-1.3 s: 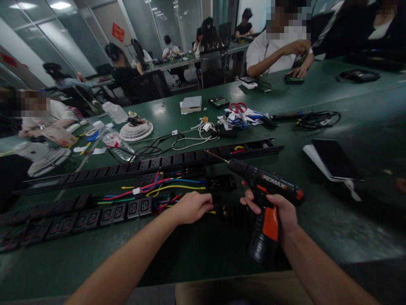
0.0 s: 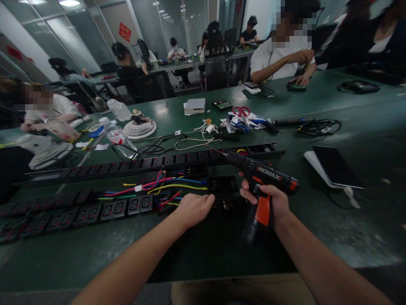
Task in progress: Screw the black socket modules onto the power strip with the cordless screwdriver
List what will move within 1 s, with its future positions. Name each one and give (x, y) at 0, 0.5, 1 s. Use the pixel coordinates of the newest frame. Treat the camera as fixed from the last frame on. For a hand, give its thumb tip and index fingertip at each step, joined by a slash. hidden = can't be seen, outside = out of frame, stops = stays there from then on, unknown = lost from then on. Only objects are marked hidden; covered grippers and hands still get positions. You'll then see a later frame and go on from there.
left hand: (208, 204)/(209, 203) (214, 203)/(213, 208) (215, 206)/(215, 212)

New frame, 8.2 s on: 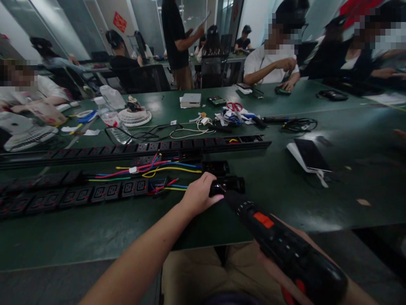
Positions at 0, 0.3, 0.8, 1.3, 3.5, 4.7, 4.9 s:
black and orange cordless screwdriver: (289, 250) (287, 266) (285, 269) (284, 273) (303, 212) (251, 169) (251, 169)
black socket module: (227, 185) (228, 184) (226, 184) (227, 183) (225, 183) (225, 192) (226, 193)
left hand: (220, 195)/(217, 181) (220, 194)/(217, 182) (220, 195)/(216, 182) (221, 194)/(216, 181) (206, 183)/(210, 185) (205, 187)/(209, 189) (207, 187)/(209, 192)
right hand: (263, 254)/(253, 233) (258, 259)/(252, 248) (259, 262)/(257, 252) (255, 260)/(250, 252) (292, 214)/(286, 192) (231, 198)/(223, 185) (232, 200)/(224, 186)

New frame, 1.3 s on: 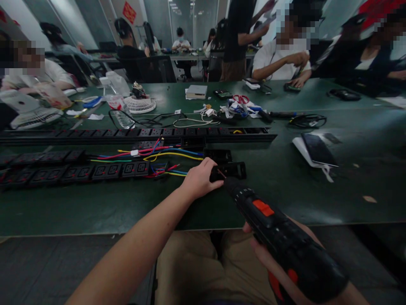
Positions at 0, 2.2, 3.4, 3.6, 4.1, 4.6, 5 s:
black and orange cordless screwdriver: (285, 244) (307, 199) (268, 169) stops
black socket module: (228, 171) (227, 172) (226, 180) (227, 181) (226, 180) (228, 183) (230, 182)
left hand: (222, 181)/(217, 168) (207, 170)/(211, 173) (206, 173)/(210, 176) (208, 173)/(210, 178) (208, 173)/(212, 176) (211, 175)/(213, 180) (209, 172)/(211, 177)
right hand: (254, 239)/(249, 231) (294, 203)/(290, 181) (232, 185)/(225, 172) (233, 187)/(225, 173) (231, 188)/(223, 173) (232, 191)/(223, 177) (233, 191)/(226, 175)

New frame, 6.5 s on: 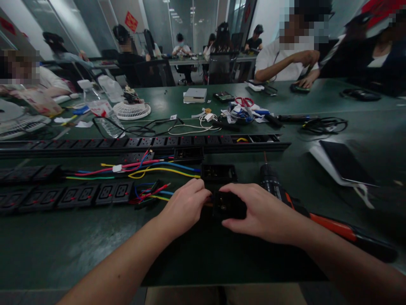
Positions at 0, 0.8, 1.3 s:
right hand: (226, 220)/(219, 194) (226, 212)/(218, 193) (229, 216)/(222, 195)

